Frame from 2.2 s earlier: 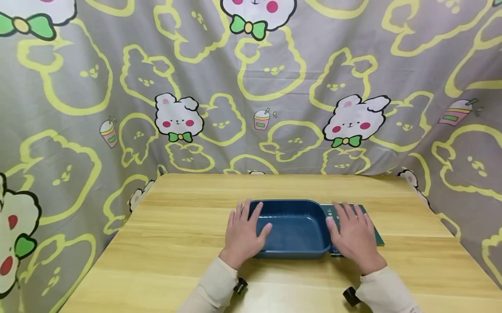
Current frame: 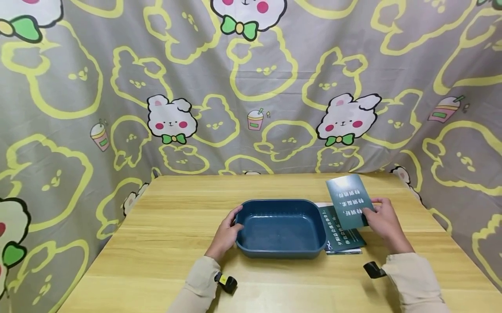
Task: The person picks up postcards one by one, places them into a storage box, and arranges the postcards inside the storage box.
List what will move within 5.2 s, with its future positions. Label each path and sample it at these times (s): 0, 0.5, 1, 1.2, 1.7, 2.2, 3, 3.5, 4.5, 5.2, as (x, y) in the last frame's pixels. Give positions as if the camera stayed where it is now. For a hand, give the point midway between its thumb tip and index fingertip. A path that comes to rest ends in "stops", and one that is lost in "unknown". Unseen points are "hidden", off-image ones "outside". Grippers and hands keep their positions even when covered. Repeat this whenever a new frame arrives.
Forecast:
green postcard with three short text lines: (351, 201) (337, 196) (316, 197) (308, 202) (292, 214) (285, 228) (283, 236) stops
green postcard with two long text lines: (343, 233) (343, 233) (343, 233) (343, 233) (343, 233) (343, 233) (343, 233) (343, 233) (342, 227) (347, 222)
right hand: (371, 204) (355, 197) (333, 197) (325, 200) (306, 208) (295, 220) (292, 213) (311, 204) (350, 220) (356, 225)

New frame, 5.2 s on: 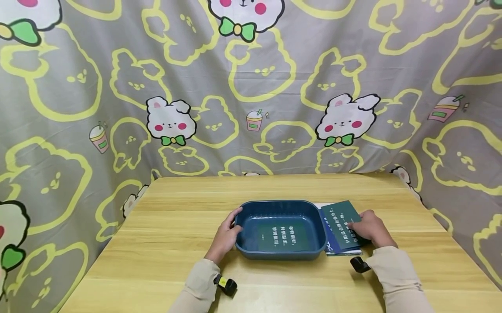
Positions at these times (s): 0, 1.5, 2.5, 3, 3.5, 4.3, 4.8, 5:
green postcard with two long text lines: (344, 223) (348, 207) (344, 201) (330, 198) (315, 202) (294, 214) (287, 225) (285, 227)
right hand: (356, 226) (365, 205) (360, 197) (345, 192) (326, 194) (304, 204) (294, 213) (291, 217)

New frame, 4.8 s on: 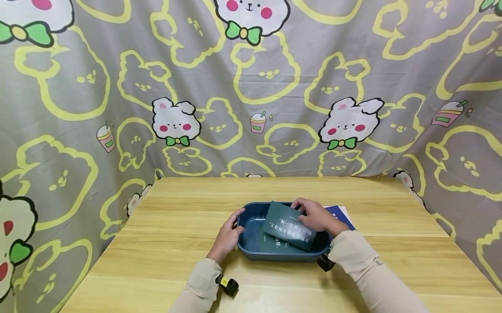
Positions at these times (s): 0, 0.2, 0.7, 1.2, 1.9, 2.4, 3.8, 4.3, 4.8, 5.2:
green postcard with two long text lines: (290, 226) (288, 228) (286, 227) (285, 229) (283, 238) stops
blue postcard with small white text: (338, 217) (338, 217) (338, 217) (338, 217) (338, 217) (338, 217) (345, 214) (345, 205) (342, 201) (337, 199)
right hand: (297, 214) (294, 219) (296, 220) (292, 219) (309, 204) (339, 208) (358, 213) (359, 206) (357, 200) (354, 198)

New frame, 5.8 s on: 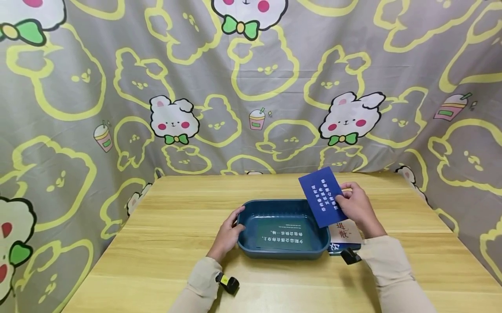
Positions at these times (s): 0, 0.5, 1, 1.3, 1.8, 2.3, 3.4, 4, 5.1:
blue postcard with small white text: (324, 197) (308, 204) (297, 212) (290, 219) (283, 230) (283, 236) stops
pink postcard with red characters: (344, 229) (344, 229) (344, 229) (344, 229) (344, 229) (344, 229) (344, 229) (340, 222) (345, 211)
right hand: (341, 191) (323, 197) (308, 204) (300, 211) (291, 216) (296, 207) (351, 214) (353, 227) (364, 211)

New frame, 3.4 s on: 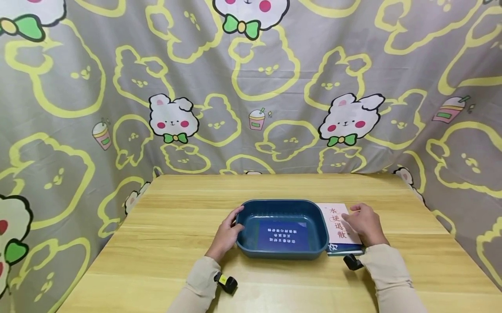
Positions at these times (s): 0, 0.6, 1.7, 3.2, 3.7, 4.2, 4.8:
pink postcard with red characters: (340, 223) (342, 222) (347, 211) (343, 201) (329, 202) (314, 202) (297, 212)
right hand: (350, 215) (351, 228) (363, 212) (358, 200) (344, 199) (327, 199) (307, 205)

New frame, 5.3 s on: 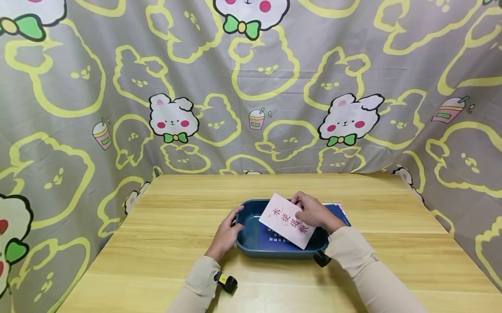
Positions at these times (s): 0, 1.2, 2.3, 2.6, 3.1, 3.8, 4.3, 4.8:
pink postcard with red characters: (288, 222) (284, 233) stops
blue postcard with large white characters: (338, 216) (338, 216) (344, 225) (347, 222) (349, 211) (351, 203) (350, 199) (344, 198)
right hand: (295, 211) (305, 200) (350, 230) (356, 225) (360, 212) (362, 205) (361, 200) (355, 197)

